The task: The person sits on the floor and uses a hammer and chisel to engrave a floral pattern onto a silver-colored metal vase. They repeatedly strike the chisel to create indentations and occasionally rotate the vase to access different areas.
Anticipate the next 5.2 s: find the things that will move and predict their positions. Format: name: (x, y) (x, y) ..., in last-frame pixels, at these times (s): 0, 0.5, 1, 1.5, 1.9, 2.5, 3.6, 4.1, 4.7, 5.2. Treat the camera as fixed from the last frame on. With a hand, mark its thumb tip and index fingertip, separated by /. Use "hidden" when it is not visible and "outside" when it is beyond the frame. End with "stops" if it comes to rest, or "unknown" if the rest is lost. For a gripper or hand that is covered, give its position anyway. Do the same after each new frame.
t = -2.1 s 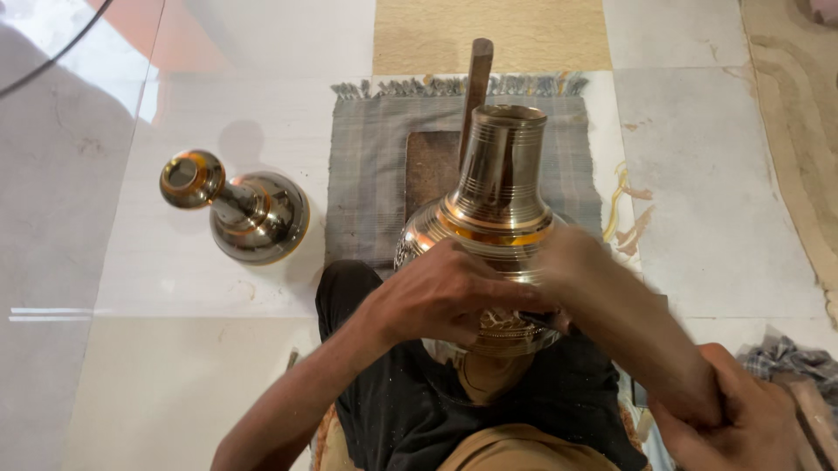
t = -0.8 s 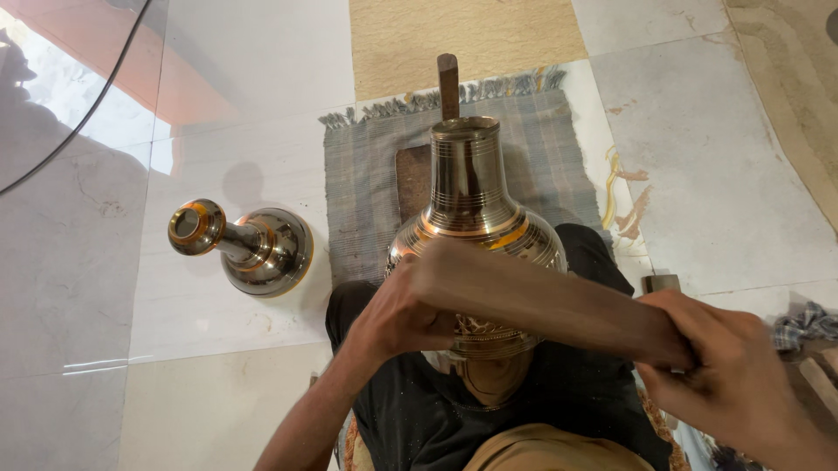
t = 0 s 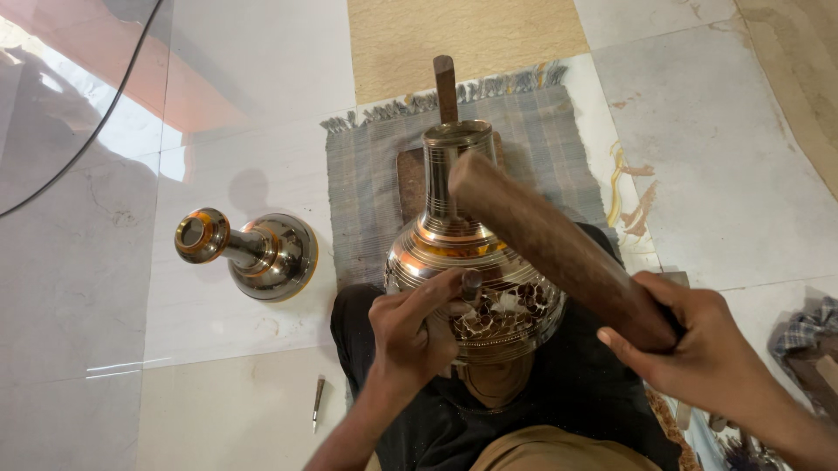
wooden mallet stick: (566, 251) (473, 257) (442, 252) (427, 249) (446, 273) (443, 286) (527, 284) (521, 302) (558, 311) (629, 277)
dark-handled metal chisel: (469, 283) hidden hidden hidden hidden hidden hidden hidden hidden (491, 303)
left hand: (442, 291)/(462, 271) (435, 294)/(442, 286) (433, 297)/(438, 281) (433, 299)/(440, 290) (432, 299)/(448, 289) (427, 304)/(450, 306) (438, 326)/(460, 309) (443, 330)/(464, 305) (444, 331)/(475, 307) (440, 313)/(486, 285)
right hand: (606, 339)/(614, 312) (650, 297)/(632, 259) (605, 277)/(582, 248) (591, 289)/(575, 252) (615, 303)/(599, 271) (604, 308)/(590, 281) (640, 337)/(622, 271) (640, 362)/(626, 300) (645, 373)/(642, 323) (630, 340)/(628, 299)

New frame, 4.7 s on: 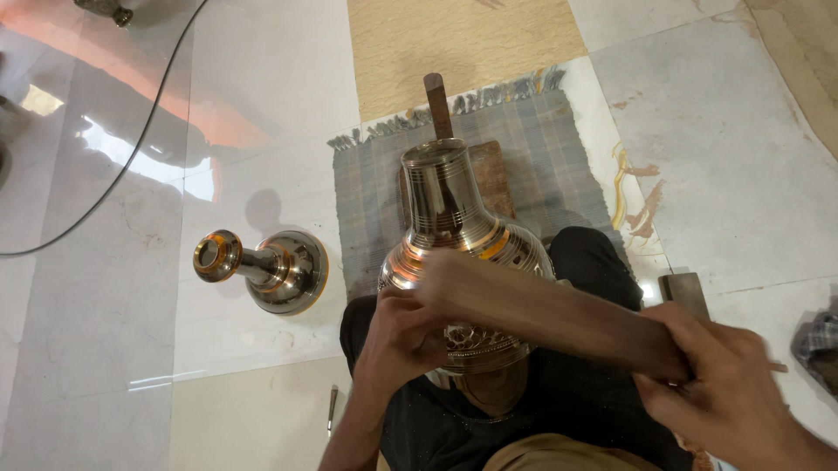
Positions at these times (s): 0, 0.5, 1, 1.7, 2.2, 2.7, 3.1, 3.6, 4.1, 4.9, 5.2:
wooden mallet stick: (553, 317) (615, 282) (618, 294) (615, 324) (712, 308) (622, 313) (641, 329) (686, 327) (659, 321) (741, 322) (675, 320)
dark-handled metal chisel: hidden (471, 312) (477, 309) (506, 311) (508, 309) (508, 305) (510, 313) (525, 317) stops
left hand: (430, 341)/(457, 316) (424, 323)/(463, 296) (470, 319)/(477, 294) (454, 336)/(491, 289) (461, 341)/(494, 290) (456, 333)/(496, 288) (452, 321)/(503, 297) (451, 332)/(516, 297) (459, 321)/(519, 300) (467, 324)/(524, 307) (462, 325)/(520, 300)
right hand: (642, 380)/(640, 328) (618, 347)/(615, 304) (586, 363)/(597, 344) (654, 351)/(656, 316) (643, 349)/(651, 315) (659, 356)/(674, 315) (670, 365)/(670, 321) (667, 360)/(675, 320) (666, 351)/(672, 316) (668, 339)/(688, 329) (679, 341)/(692, 329)

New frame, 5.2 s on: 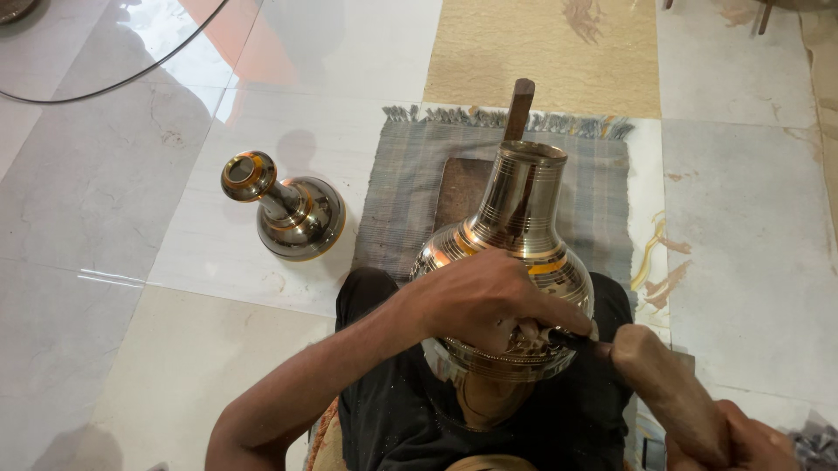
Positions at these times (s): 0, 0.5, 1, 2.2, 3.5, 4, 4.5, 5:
wooden mallet stick: (670, 392) (766, 419) (668, 392) (769, 330) (607, 330) (611, 316) (626, 332) (643, 385)
dark-handled metal chisel: (580, 344) (588, 351) (584, 346) (546, 302) (528, 299) (530, 301) (532, 303) (389, 235)
left hand: (510, 330)/(590, 326) (514, 326)/(591, 331) (517, 324)/(595, 330) (482, 312)/(545, 283) (487, 294)/(535, 280) (475, 300)/(525, 283) (475, 300)/(524, 288) (409, 260)/(399, 228)
right hand: (669, 413)/(683, 406) (679, 415)/(693, 441) (671, 410)/(683, 433) (659, 364)/(673, 354) (680, 406)/(695, 383) (682, 361)/(692, 326) (699, 393)/(711, 368) (581, 412)/(590, 404)

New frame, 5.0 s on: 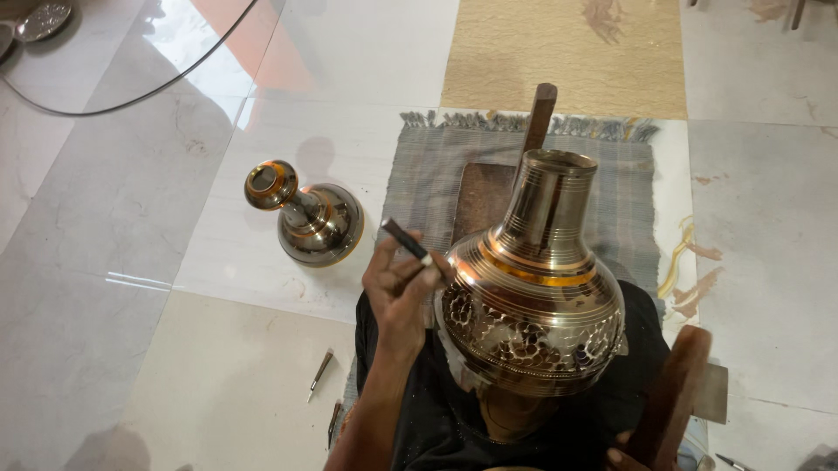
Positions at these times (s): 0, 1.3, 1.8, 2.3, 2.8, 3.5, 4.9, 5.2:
wooden mallet stick: (670, 399) (640, 399) (679, 375) (628, 360) (595, 421) (703, 439) stops
dark-handled metal chisel: (412, 246) (496, 268) (451, 289) (442, 306) (425, 306) (448, 302) (405, 327) (401, 320)
small brush: hidden hidden hidden hidden hidden hidden (601, 318) (559, 369)
left hand: (433, 270)/(423, 239) (512, 303)/(503, 258) (477, 314)/(456, 285) (473, 322)/(451, 299) (468, 307)/(440, 282) (475, 316)/(447, 293) (407, 347)/(418, 329) (408, 323)/(414, 317)
right hand: (605, 425)/(615, 417) (615, 448)/(624, 420) (672, 423)/(682, 398) (640, 421)/(667, 361) (634, 414)/(652, 411) outside (621, 348)/(620, 317) (612, 386)/(545, 347)

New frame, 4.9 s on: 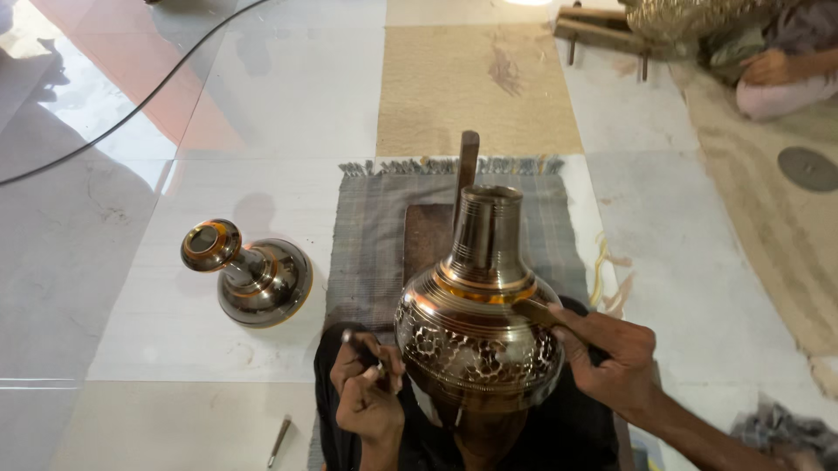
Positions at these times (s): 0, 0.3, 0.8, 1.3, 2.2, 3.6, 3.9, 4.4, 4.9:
large engraved silver vase: (482, 321) (482, 321) (482, 321) (482, 321) (491, 317) (492, 329) (501, 321) (499, 336) (491, 330)
dark-handled metal chisel: (364, 353) (356, 352) (381, 364) (369, 354) (508, 180) (508, 187) (517, 188) (521, 185) (524, 183)
small brush: (537, 314) (510, 366) (464, 351) (501, 330) (553, 299) (551, 326) (493, 356) (546, 397) (555, 367)
left hand: (368, 373)/(376, 354) (364, 353)/(369, 347) (378, 356)/(380, 353) (371, 351)/(374, 343) (504, 204)/(506, 188) (537, 212)/(505, 187) (536, 218)/(527, 185) (547, 212)/(533, 193) (531, 188)/(500, 190)
right hand: (557, 338)/(551, 309) (555, 374)/(496, 347) (510, 360)/(449, 319) (431, 321)/(447, 325) (565, 324)/(566, 302) (567, 340)/(538, 312) (530, 387)/(476, 337) (551, 397)/(532, 368) (560, 367)/(547, 366)

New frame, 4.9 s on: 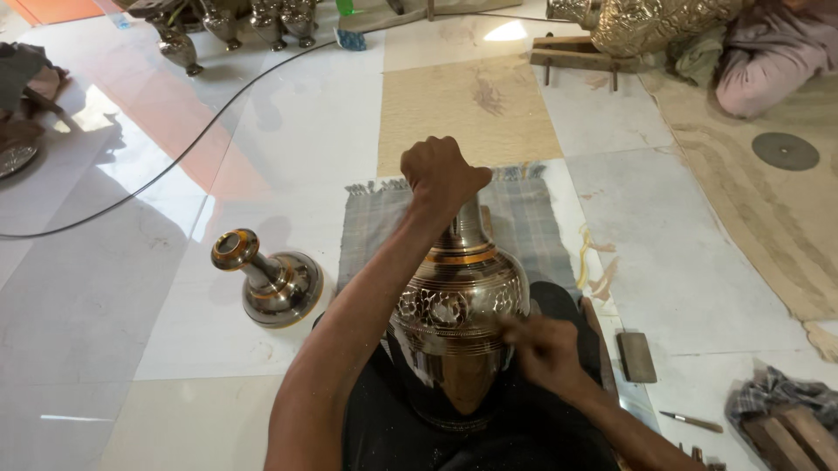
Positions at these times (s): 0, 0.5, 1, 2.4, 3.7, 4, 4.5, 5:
large engraved silver vase: (456, 301) (464, 294) (471, 295) (458, 304) (467, 292) (456, 293) (458, 286) (465, 269)
dark-handled metal chisel: (471, 167) (474, 165) (480, 159) hidden (463, 161) (460, 163) (417, 177) (376, 191)
small brush: (511, 324) (478, 337) (491, 309) (508, 306) (453, 317) (498, 303) hidden hidden
left hand: (479, 172)/(451, 176) (500, 182)/(463, 182) (500, 169)/(462, 180) (490, 176)/(438, 183) (489, 172)/(474, 164) (479, 162)/(446, 169) (477, 178)/(453, 173) (396, 186)/(389, 190)
right hand: (515, 325)/(503, 324) (514, 338)/(464, 326) (510, 308)/(473, 301) (529, 311)/(503, 302) (489, 323)/(450, 290) (516, 308)/(516, 286) (457, 339)/(417, 302) (367, 322)/(371, 313)

